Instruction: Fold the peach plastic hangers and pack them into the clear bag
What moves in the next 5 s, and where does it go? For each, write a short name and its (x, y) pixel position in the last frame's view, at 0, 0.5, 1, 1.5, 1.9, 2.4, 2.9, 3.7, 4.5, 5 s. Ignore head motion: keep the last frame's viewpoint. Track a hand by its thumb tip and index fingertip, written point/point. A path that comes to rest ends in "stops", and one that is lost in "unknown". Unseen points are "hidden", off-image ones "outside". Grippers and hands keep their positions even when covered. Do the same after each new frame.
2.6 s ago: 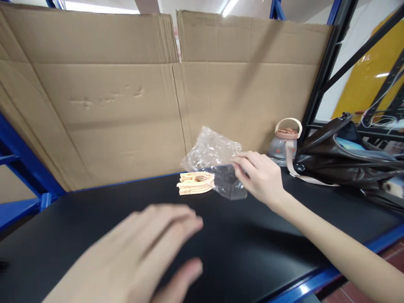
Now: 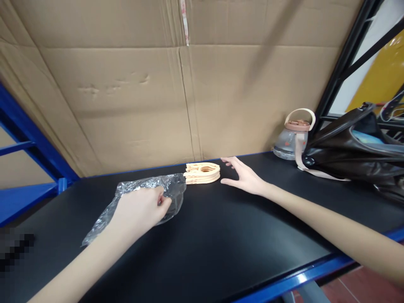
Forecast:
clear plastic bag: (139, 205) (135, 203) (135, 204) (162, 204) (169, 205) (177, 212) (180, 215) (182, 211) (184, 219) (184, 219)
peach folding hanger: (202, 167) (201, 168) (208, 170) (243, 175) (241, 171) (217, 208) (204, 217) (195, 208) (186, 206) (188, 202)
left hand: (161, 198)/(155, 209) (160, 196)/(154, 206) (163, 197)/(158, 206) (180, 210)/(176, 219) (184, 209)/(180, 220) (198, 217)/(192, 230) (201, 216)/(192, 230) (203, 219)/(195, 232) (209, 225)/(200, 239) (208, 223)/(199, 237)
right hand: (222, 182)/(220, 160) (210, 188)/(199, 152) (218, 189)/(207, 159) (250, 193)/(238, 158) (243, 188)/(234, 165) (218, 232)/(213, 210) (222, 227)/(226, 225) (215, 224)/(218, 221) (211, 233)/(200, 222) (207, 228)/(206, 221)

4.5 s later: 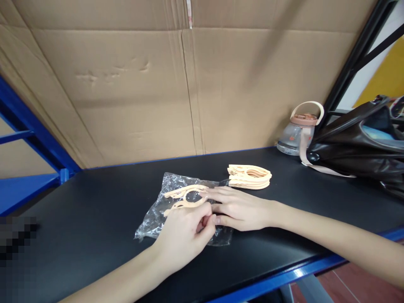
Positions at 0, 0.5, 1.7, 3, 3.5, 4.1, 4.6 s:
clear plastic bag: (186, 210) (185, 210) (182, 214) (188, 219) (188, 214) (188, 213) (192, 221)
peach folding hanger: (188, 198) (190, 194) (181, 200) (181, 198) (183, 198) (184, 203) (186, 208)
peach folding hanger: (249, 172) (249, 172) (249, 172) (249, 172) (246, 172) (250, 168) (229, 201)
left hand: (211, 217)/(202, 230) (210, 215)/(201, 228) (173, 175)/(176, 174) (191, 196)/(199, 188) (189, 189)/(194, 175) (205, 188)/(211, 196) (213, 187)/(214, 195)
right hand: (213, 225)/(202, 214) (209, 219)/(207, 213) (201, 203)/(199, 199) (220, 182)/(212, 182) (234, 172)/(229, 163) (252, 178)/(243, 160) (234, 216)/(221, 197)

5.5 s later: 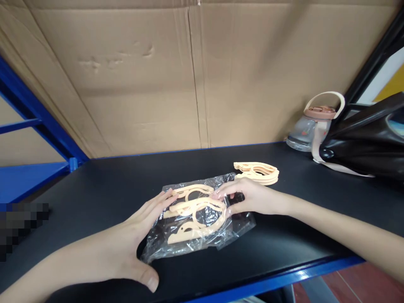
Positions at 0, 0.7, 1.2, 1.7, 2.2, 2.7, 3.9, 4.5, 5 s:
clear plastic bag: (198, 216) (202, 218) (194, 208) (193, 210) (195, 214) (195, 222) (196, 224) (201, 222) (202, 222)
peach folding hanger: (191, 198) (193, 198) (187, 190) hidden hidden hidden (182, 198) (186, 195) (186, 195)
peach folding hanger: (199, 221) (188, 226) (177, 214) (178, 217) (180, 216) (183, 226) (185, 230) (188, 231) (188, 231)
peach folding hanger: (256, 170) (256, 170) (257, 170) (255, 164) (236, 191) (214, 198) (198, 216) (189, 213) (186, 209)
left hand: (156, 282)/(173, 195) (177, 261)/(184, 202) (170, 233)/(178, 184) (216, 190)/(213, 195) (218, 185)/(217, 194) (224, 180)/(223, 187) (225, 184)/(232, 188) unknown
right hand: (225, 217)/(212, 205) (217, 222)/(202, 218) (259, 181)/(247, 159) (261, 177)/(249, 159) (246, 204)/(228, 185) (219, 206)/(220, 181) (224, 206)/(226, 202) (219, 201)/(214, 198) (219, 205)/(215, 203)

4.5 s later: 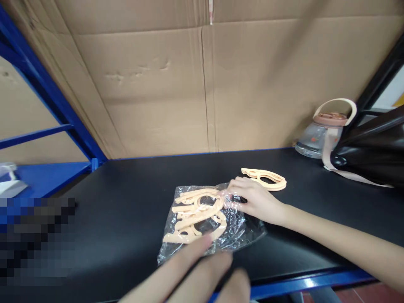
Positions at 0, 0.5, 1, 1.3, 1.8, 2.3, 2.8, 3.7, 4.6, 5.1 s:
clear plastic bag: (210, 222) (210, 223) (211, 213) (208, 213) (210, 212) (213, 209) (209, 209) (204, 214) (212, 208) (211, 206)
peach folding hanger: (197, 230) (197, 230) (197, 230) (192, 221) (193, 221) hidden hidden (187, 224) hidden hidden
peach folding hanger: (199, 212) (197, 209) (195, 200) (195, 200) (194, 200) (193, 200) (193, 200) (194, 201) hidden hidden
peach folding hanger: (264, 177) (264, 177) (264, 177) (263, 176) (263, 175) (270, 177) (253, 201) (222, 208) (216, 213) (204, 211)
right hand: (226, 204)/(221, 200) (226, 207)/(222, 205) (223, 200)/(216, 187) (248, 170)/(250, 171) (266, 186)/(253, 166) (281, 189)/(262, 171) (268, 214)/(241, 193) (240, 204)/(245, 191) (238, 228)/(239, 210) (223, 212)/(218, 201)

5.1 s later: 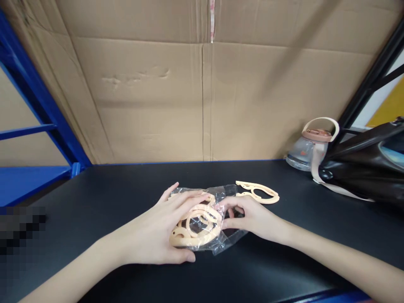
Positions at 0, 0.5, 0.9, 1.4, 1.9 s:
clear plastic bag: (205, 221) (204, 214) (203, 209) (205, 209) (199, 213)
peach folding hanger: (198, 226) (191, 219) (192, 211) (193, 213) (188, 216)
peach folding hanger: (258, 193) (258, 193) (258, 193) (257, 196) (250, 186)
left hand: (192, 256)/(211, 197) (189, 232)/(209, 190) (196, 232)/(210, 196) (199, 202)/(214, 189) (215, 179)/(219, 188)
right hand: (218, 228)/(213, 215) (226, 201)/(219, 221) (233, 188)/(227, 198) (269, 212)/(262, 194) (261, 199)/(251, 180)

